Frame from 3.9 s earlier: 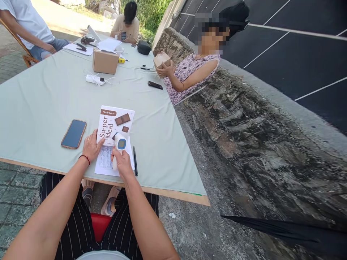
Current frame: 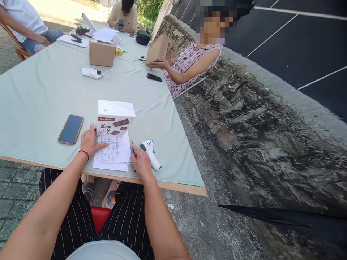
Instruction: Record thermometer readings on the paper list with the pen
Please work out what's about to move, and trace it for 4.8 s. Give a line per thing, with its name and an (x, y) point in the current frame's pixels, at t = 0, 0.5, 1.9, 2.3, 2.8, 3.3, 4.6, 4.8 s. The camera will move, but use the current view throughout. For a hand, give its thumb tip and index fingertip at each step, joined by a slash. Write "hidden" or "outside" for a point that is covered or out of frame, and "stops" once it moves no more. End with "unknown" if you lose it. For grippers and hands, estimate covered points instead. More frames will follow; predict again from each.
black pen: (133, 152) (141, 162) (134, 161) (133, 162) (133, 162) (134, 162) stops
right hand: (134, 154)/(131, 146) (136, 156)/(133, 151) (122, 158)/(121, 160) (122, 159)/(121, 160) (122, 159)/(121, 160) (123, 159)/(122, 160) (124, 159)/(123, 161) (126, 158)/(125, 160)

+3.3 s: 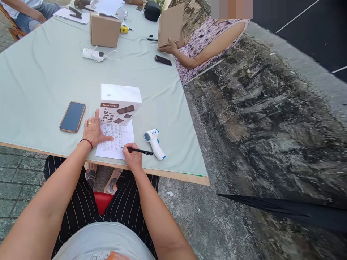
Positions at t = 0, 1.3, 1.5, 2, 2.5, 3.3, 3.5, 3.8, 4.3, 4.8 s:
white and blue infrared thermometer: (155, 143) (155, 143) (155, 143) (155, 143) (155, 143) (151, 137) (150, 138) (137, 133) (120, 127) (120, 129)
black pen: (138, 150) (138, 151) (139, 152) (133, 141) stops
left hand: (113, 140)/(97, 109) (112, 139)/(97, 109) (111, 134)/(96, 109) (106, 127)/(97, 112) (104, 126)/(97, 114) (106, 126)/(96, 111) (106, 126)/(97, 111) (106, 125)/(97, 111) (105, 122)/(98, 109) (105, 122)/(98, 109)
right hand: (125, 148)/(124, 149) (127, 148)/(126, 150) (128, 147)/(127, 149) (136, 138)/(129, 130) (125, 132)/(126, 116) (144, 142)/(155, 132) (146, 143)/(151, 139) (133, 136)/(129, 136) (113, 130)/(111, 132) (113, 131)/(111, 133)

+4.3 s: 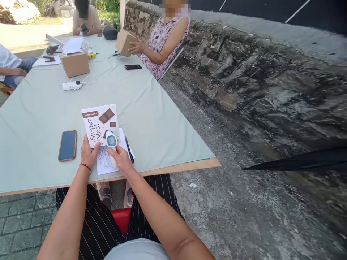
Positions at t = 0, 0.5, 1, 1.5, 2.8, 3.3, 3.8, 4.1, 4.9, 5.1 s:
white Super Meal box: (101, 125) (101, 126) (101, 126) (103, 125) (100, 131) stops
white and blue infrared thermometer: (112, 144) (112, 146) (119, 152) (135, 157) (149, 148) stops
black pen: (129, 149) (129, 149) (129, 149) hidden (130, 145) (145, 158) (141, 158) (141, 159) (137, 160) (137, 160)
left hand: (100, 142)/(90, 132) (100, 142)/(91, 132) (100, 142)/(91, 133) (100, 142)/(90, 132) (102, 147)/(88, 133) (106, 151)/(87, 132) stops
right hand: (107, 148)/(108, 150) (108, 149)/(109, 151) (116, 154)/(114, 156) (131, 163)/(125, 160) (132, 148)/(128, 141) (138, 152)/(134, 148) (126, 159)/(126, 159) (126, 160)/(127, 161) stops

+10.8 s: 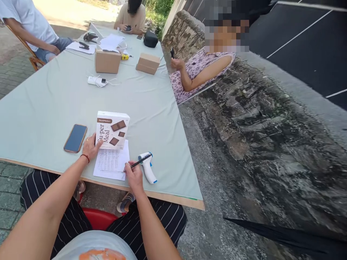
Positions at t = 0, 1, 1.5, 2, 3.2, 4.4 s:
white Super Meal box: (112, 130) (113, 130) (112, 130) (112, 130) (111, 130) (117, 139)
white and blue infrared thermometer: (147, 167) (142, 157) (123, 151) (123, 150) (150, 158) (154, 165)
black pen: (138, 162) (136, 159) (136, 159) (136, 159) (136, 159) (135, 177)
left hand: (102, 141)/(99, 136) (100, 141)/(100, 138) (99, 139)/(100, 138) (99, 139)/(101, 138) (104, 142)/(99, 134) (116, 168)/(96, 147)
right hand: (126, 164)/(127, 163) (137, 163)/(142, 159) (119, 156)/(117, 160) (118, 154)/(118, 159) (145, 162)/(152, 159) (122, 171)/(122, 173)

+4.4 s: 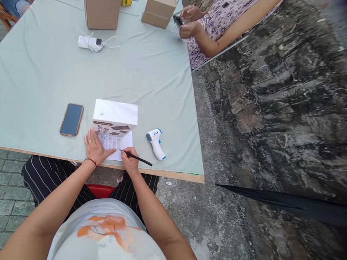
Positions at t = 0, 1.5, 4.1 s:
white Super Meal box: (115, 118) (115, 118) (102, 91)
black pen: (136, 157) (132, 157) (142, 135)
white paper list sheets: (115, 144) (115, 144) (111, 135)
left hand: (116, 148)/(94, 129) (114, 148)/(95, 129) (98, 117)/(90, 106)
right hand: (123, 152)/(123, 153) (122, 153)/(122, 155) (107, 156)/(114, 144)

